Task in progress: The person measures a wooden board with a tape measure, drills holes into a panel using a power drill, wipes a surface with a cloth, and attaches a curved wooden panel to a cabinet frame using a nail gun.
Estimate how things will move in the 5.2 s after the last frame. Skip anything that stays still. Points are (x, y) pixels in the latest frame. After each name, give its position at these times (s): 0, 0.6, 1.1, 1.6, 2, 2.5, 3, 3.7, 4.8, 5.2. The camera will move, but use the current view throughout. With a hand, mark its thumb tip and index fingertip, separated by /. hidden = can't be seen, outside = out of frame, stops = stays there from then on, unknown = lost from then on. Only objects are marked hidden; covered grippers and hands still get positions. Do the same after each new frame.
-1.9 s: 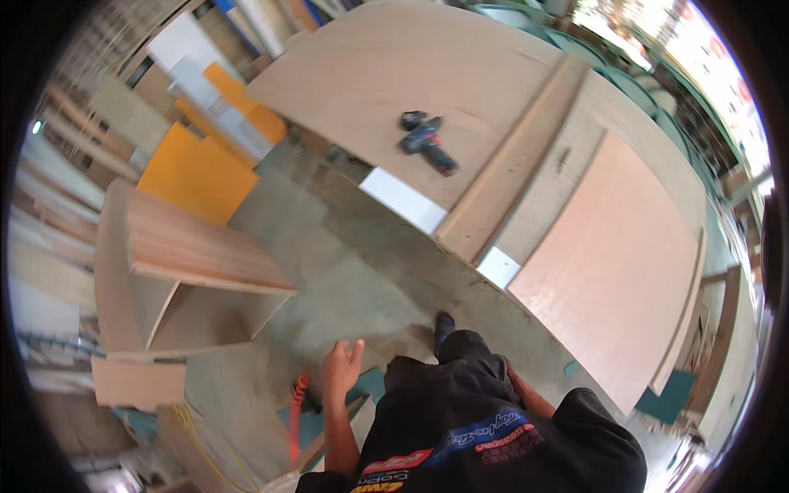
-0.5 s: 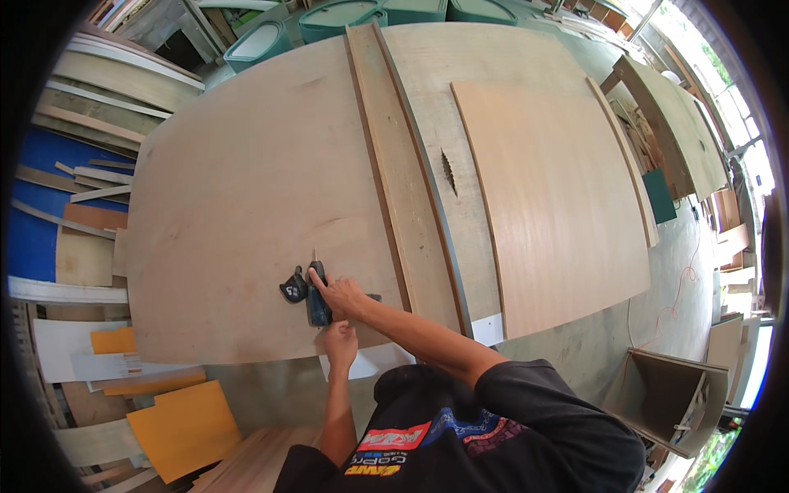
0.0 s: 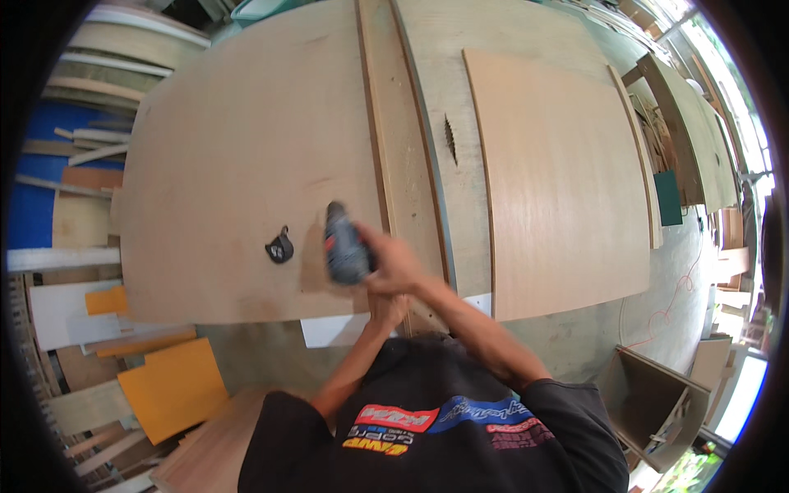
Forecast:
dark blue cordless drill: (346, 249) (462, 203) (441, 203) (434, 203) (445, 197) (450, 155) (420, 54) (412, 49) (412, 49) (548, 152)
left hand: (407, 289)/(402, 279) (420, 217)/(420, 210) (423, 220)/(420, 207) (423, 218)/(421, 206) (425, 218)/(422, 207) (432, 222)/(421, 210) (434, 217)/(417, 207) (435, 219)/(415, 209) stops
right hand: (366, 270)/(355, 222) (452, 218)/(454, 207) (446, 219)/(440, 202) (449, 217)/(435, 199) (452, 212)/(450, 202) (438, 177)/(447, 169) (411, 68)/(425, 69) (406, 64)/(417, 64) (405, 65)/(418, 66) (544, 170)/(561, 138)

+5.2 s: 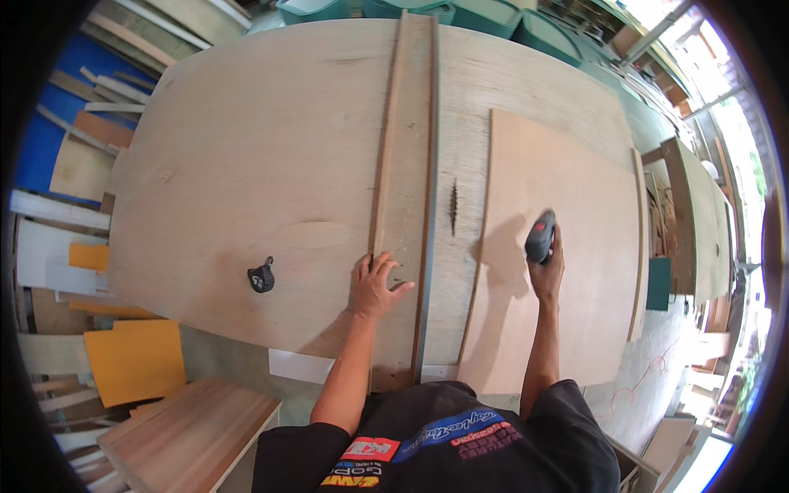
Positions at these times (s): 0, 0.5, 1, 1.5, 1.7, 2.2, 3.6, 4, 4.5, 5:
dark blue cordless drill: (541, 238) (549, 319) (562, 319) stops
black tape measure: (261, 279) (261, 279) (257, 262) (397, 341) (436, 380) (445, 383) (513, 228) stops
left hand: (413, 286)/(394, 268) (397, 278)/(381, 257) (265, 257)/(248, 241) (381, 299)/(387, 308) (426, 329)/(431, 336) (431, 368)/(426, 364) (368, 300)/(357, 291) stops
right hand: (533, 252)/(558, 223) (539, 332)/(563, 313) (481, 357)/(488, 346) (448, 361)/(464, 331) (417, 383)/(429, 341) (426, 388)/(432, 367) (503, 224)/(500, 221) stops

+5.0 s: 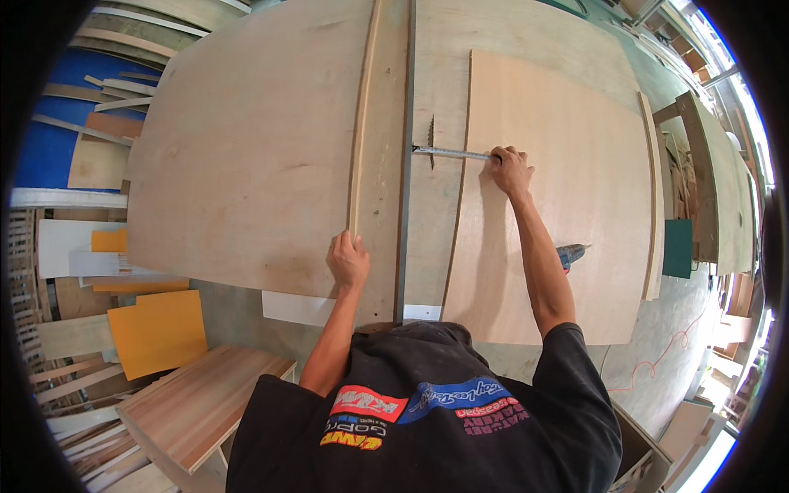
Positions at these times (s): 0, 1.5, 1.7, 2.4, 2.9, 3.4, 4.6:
left hand: (359, 239)/(350, 235) (358, 241)/(350, 233) (359, 241)/(350, 233) (357, 240)/(349, 232) (358, 240)/(349, 232) (356, 240)/(348, 232) (366, 152)/(356, 154)

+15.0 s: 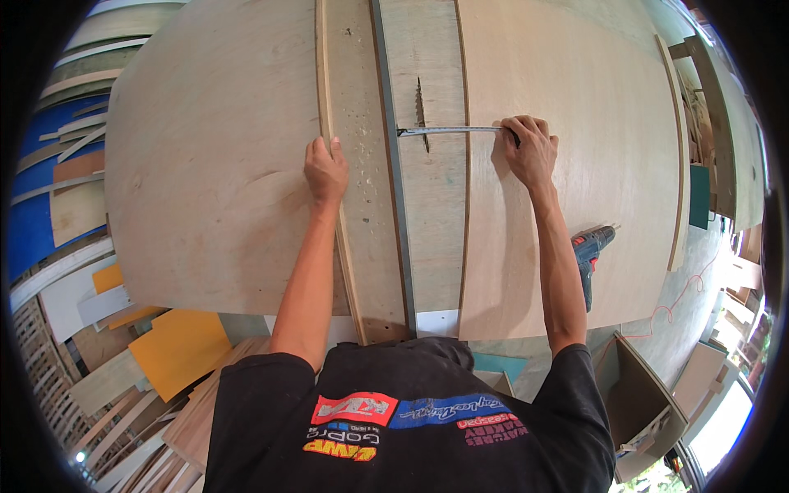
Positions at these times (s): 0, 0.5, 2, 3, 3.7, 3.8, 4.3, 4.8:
dark blue cordless drill: (587, 249) (587, 249) (576, 255) outside outside outside outside outside
black tape measure: (512, 136) (513, 134) (261, 243) stops
left hand: (336, 137)/(326, 145) (336, 138)/(327, 141) (354, 131)/(344, 134) (363, 133)/(341, 139) (361, 133)/(340, 140) (363, 133)/(342, 140) (367, 130)/(342, 135) (370, 119)/(345, 120)
right hand: (505, 131)/(504, 125) (506, 130)/(507, 123) (576, 238)/(606, 223) outside/(379, 5) (352, 0)/(369, 8) (355, 0)/(372, 7) (355, 10)/(373, 12) (365, 15)/(378, 14)

